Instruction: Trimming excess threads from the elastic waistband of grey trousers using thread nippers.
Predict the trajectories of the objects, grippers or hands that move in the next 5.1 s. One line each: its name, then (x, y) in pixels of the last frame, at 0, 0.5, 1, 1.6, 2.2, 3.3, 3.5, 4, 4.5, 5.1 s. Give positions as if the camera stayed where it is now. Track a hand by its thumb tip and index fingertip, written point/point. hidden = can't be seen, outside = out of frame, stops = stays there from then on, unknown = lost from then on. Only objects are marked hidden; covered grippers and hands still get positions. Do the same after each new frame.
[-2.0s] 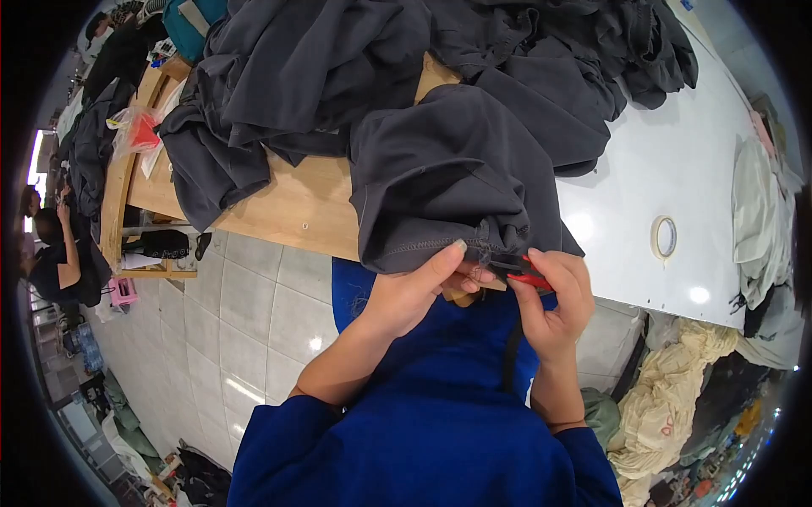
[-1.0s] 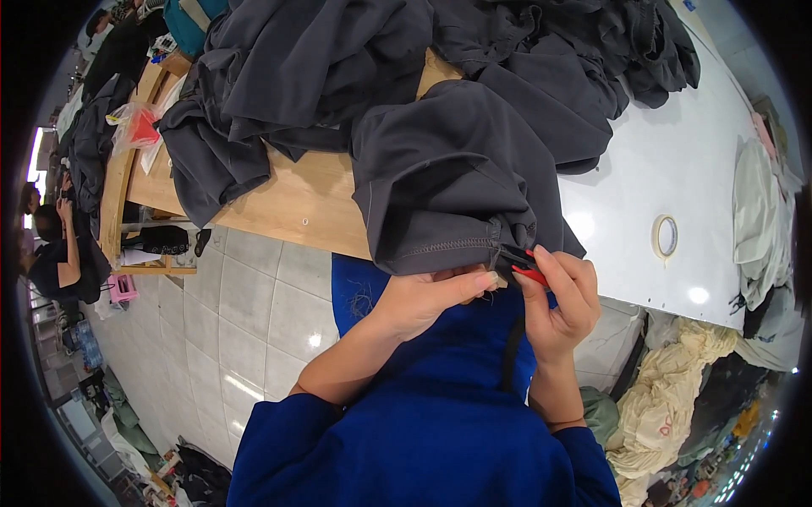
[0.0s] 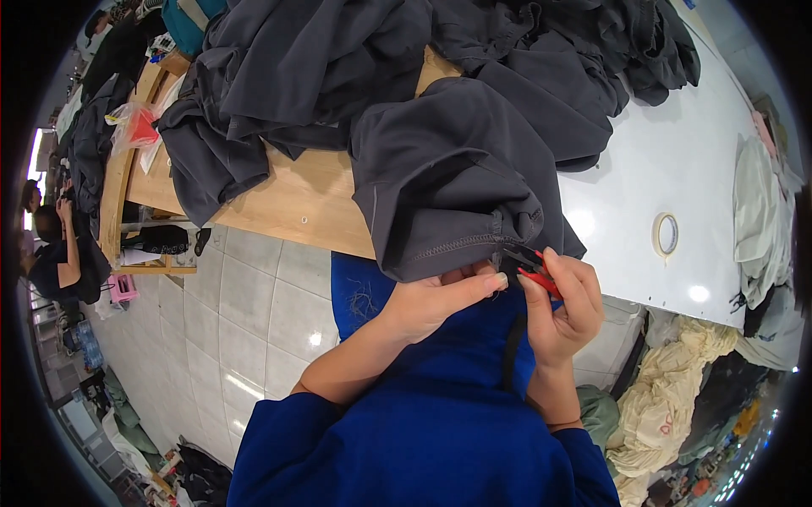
red thread nippers: (535, 271) (527, 266) (524, 264) (523, 266) (530, 270) (527, 277) (509, 283) (567, 253) (548, 238) (515, 261)
left hand: (494, 279)/(495, 253) (499, 290)/(497, 277) (498, 290)/(498, 275) (495, 296)/(496, 276) (495, 303)/(492, 282) (481, 270)/(484, 262) (476, 264)/(481, 260) (476, 247)/(478, 235) (487, 274)/(491, 267) (455, 235)/(477, 228)
right hand: (524, 277)/(546, 253) (520, 275)/(537, 253) (524, 272)/(537, 256) (519, 275)/(534, 259) (520, 278)/(537, 260) (505, 286)/(528, 248) (487, 277)/(509, 241) (537, 244)/(524, 265) (516, 232)/(509, 248) (499, 270)/(515, 241)

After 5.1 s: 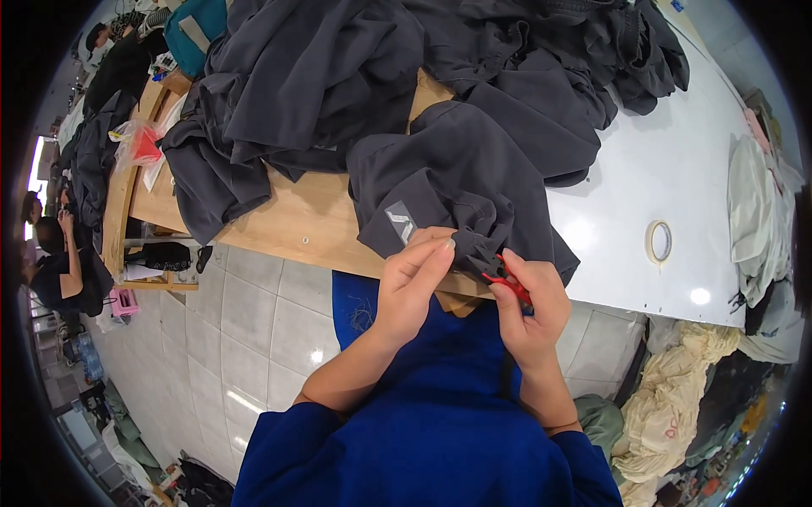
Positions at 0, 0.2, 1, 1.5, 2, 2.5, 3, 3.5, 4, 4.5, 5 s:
grey trousers: (454, 190) (455, 190) (453, 193) (452, 193) (452, 194) (454, 198) (454, 206) (452, 217) (449, 216) (469, 213) (471, 231)
red thread nippers: (505, 275) (503, 276) (491, 292) (499, 277) (504, 276) (533, 281) (599, 257) (570, 255) (557, 254) (535, 253) (537, 249)
left hand: (447, 253)/(468, 246) (445, 255)/(466, 249) (448, 258)/(467, 253) (447, 258)/(468, 255) (448, 256)/(469, 253) (457, 260)/(476, 259) (462, 319)/(463, 315) (403, 272)/(417, 266) (358, 195)/(364, 187) (497, 282)/(504, 261) (451, 240)/(460, 221)
right hand: (490, 284)/(504, 256) (489, 285)/(507, 256) (486, 302)/(502, 270) (491, 291)/(510, 264) (495, 288)/(511, 263) (497, 282)/(519, 253) (579, 248)/(564, 271) (555, 246)/(541, 263) (542, 249)/(525, 250) (516, 246)/(502, 231) (516, 246)/(505, 244)

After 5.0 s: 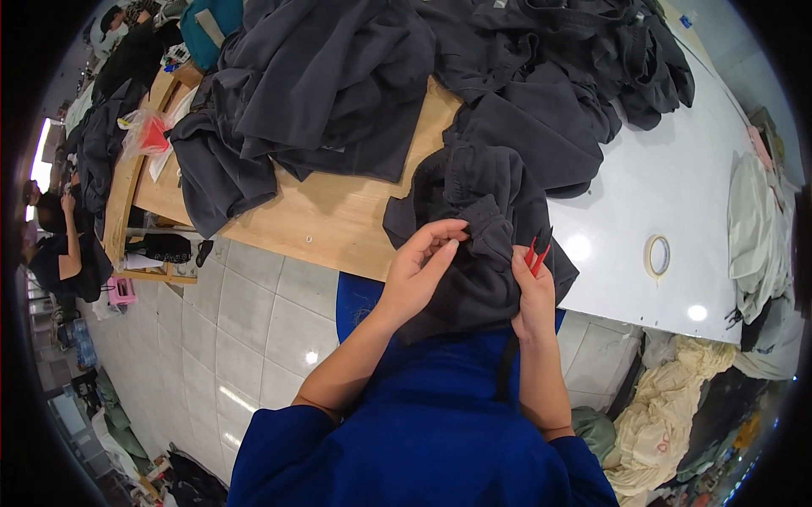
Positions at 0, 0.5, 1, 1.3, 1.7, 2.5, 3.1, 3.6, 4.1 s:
grey trousers: (473, 237) (483, 246) (482, 247) (485, 246) (440, 208) (451, 223) stops
red thread nippers: (537, 257) (535, 280) (484, 295) (535, 285) (585, 295) (498, 382) (533, 304) (532, 297) hidden
left hand: (454, 245)/(463, 227) (462, 262)/(464, 238) (444, 205)/(463, 214) (458, 188)/(474, 218) (423, 212)/(504, 222) (454, 253)/(505, 256) (467, 273)/(492, 264) (474, 273)/(491, 259) (474, 274)/(492, 260)
right hand: (517, 254)/(506, 251) (509, 272)/(496, 259) (471, 297)/(461, 277) (516, 279)/(503, 269) (576, 282)/(572, 265) (459, 360)/(473, 343) (516, 302)/(539, 274) (517, 298)/(540, 271) unknown

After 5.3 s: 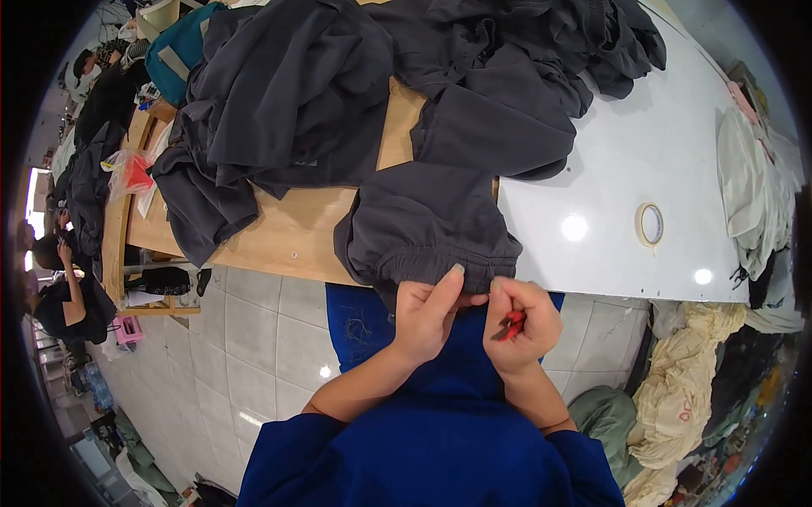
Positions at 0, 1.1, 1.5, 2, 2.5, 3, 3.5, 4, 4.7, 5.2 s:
red thread nippers: (513, 324) (513, 283) (511, 286) (509, 285) (507, 284) (510, 284) (513, 286) (524, 292) (482, 338) (510, 292)
left hand: (448, 277)/(474, 267) (450, 266)/(463, 257) (455, 271)/(466, 265) (456, 274)/(467, 265) (455, 274)/(466, 267) (470, 290)/(476, 269) (473, 295)/(477, 271) (451, 278)/(470, 274) stops
right hand: (489, 285)/(500, 283) (505, 290)/(522, 263) (506, 292)/(518, 269) (508, 293)/(517, 269) (505, 292)/(514, 271) (503, 291)/(516, 268) (506, 293)/(520, 273) (507, 297)/(523, 269) (486, 331)/(496, 302) (500, 301)/(515, 273)

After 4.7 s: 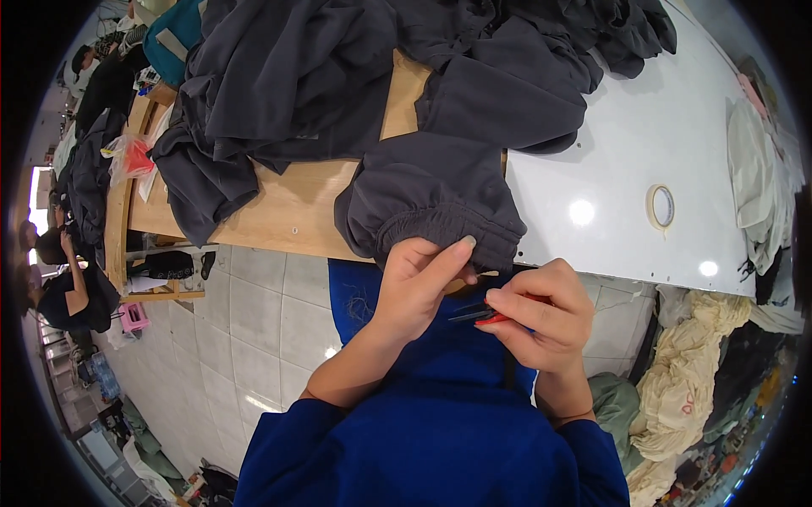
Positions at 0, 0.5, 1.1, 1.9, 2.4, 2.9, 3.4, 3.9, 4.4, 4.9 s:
red thread nippers: (488, 314) (519, 266) (519, 266) (517, 268) (512, 267) (517, 276) (517, 274) (537, 297) (514, 369) (522, 279)
left hand: (456, 251)/(476, 245) (462, 249)/(481, 241) (462, 252)/(481, 244) (464, 252)/(477, 263) (457, 251)/(476, 255) (461, 251)/(480, 259) (460, 250)/(482, 257) (446, 234)/(490, 251) (415, 205)/(466, 199) (459, 241)/(484, 245)
right hand: (492, 308)/(505, 275) (508, 276)/(524, 245) (508, 276)/(521, 244) (509, 277)/(522, 249) (511, 274)/(519, 251) (505, 286)/(519, 252) (508, 286)/(520, 254) (488, 277)/(505, 240) (468, 368)/(489, 330) (483, 267)/(496, 237)

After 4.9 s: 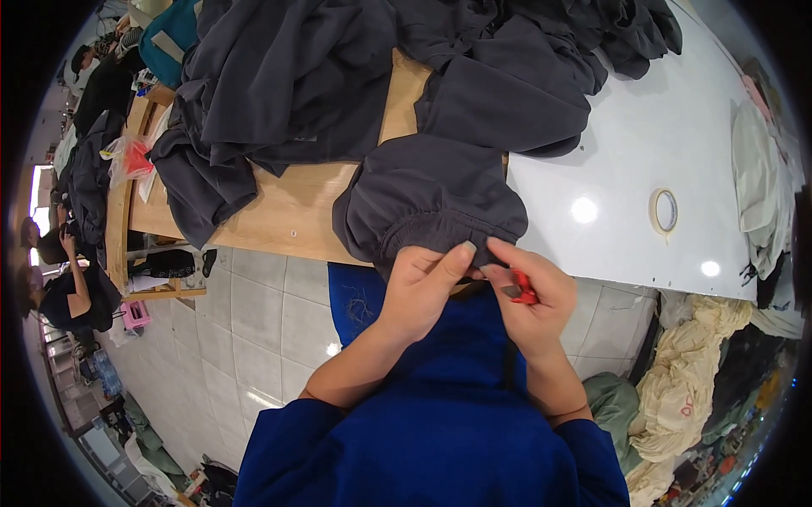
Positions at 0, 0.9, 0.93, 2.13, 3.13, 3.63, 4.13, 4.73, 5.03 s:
red thread nippers: (521, 289) (536, 301) (536, 292) (539, 279) (516, 281) (511, 280) (498, 286) (529, 290) (514, 287)
left hand: (458, 250)/(483, 254) (448, 239)/(473, 231) (449, 240)/(474, 233) (456, 227)/(472, 239) (454, 241)/(474, 244) (456, 241)/(476, 247) (458, 246)/(470, 250) (444, 235)/(469, 250) (449, 236)/(470, 242)
right hand: (482, 276)/(495, 247) (481, 286)/(498, 264) (482, 283)/(498, 262) (506, 290)/(527, 244) (500, 288)/(522, 249) (505, 289)/(517, 260) (489, 303)/(503, 268) (507, 296)/(525, 260) (503, 297)/(519, 265)

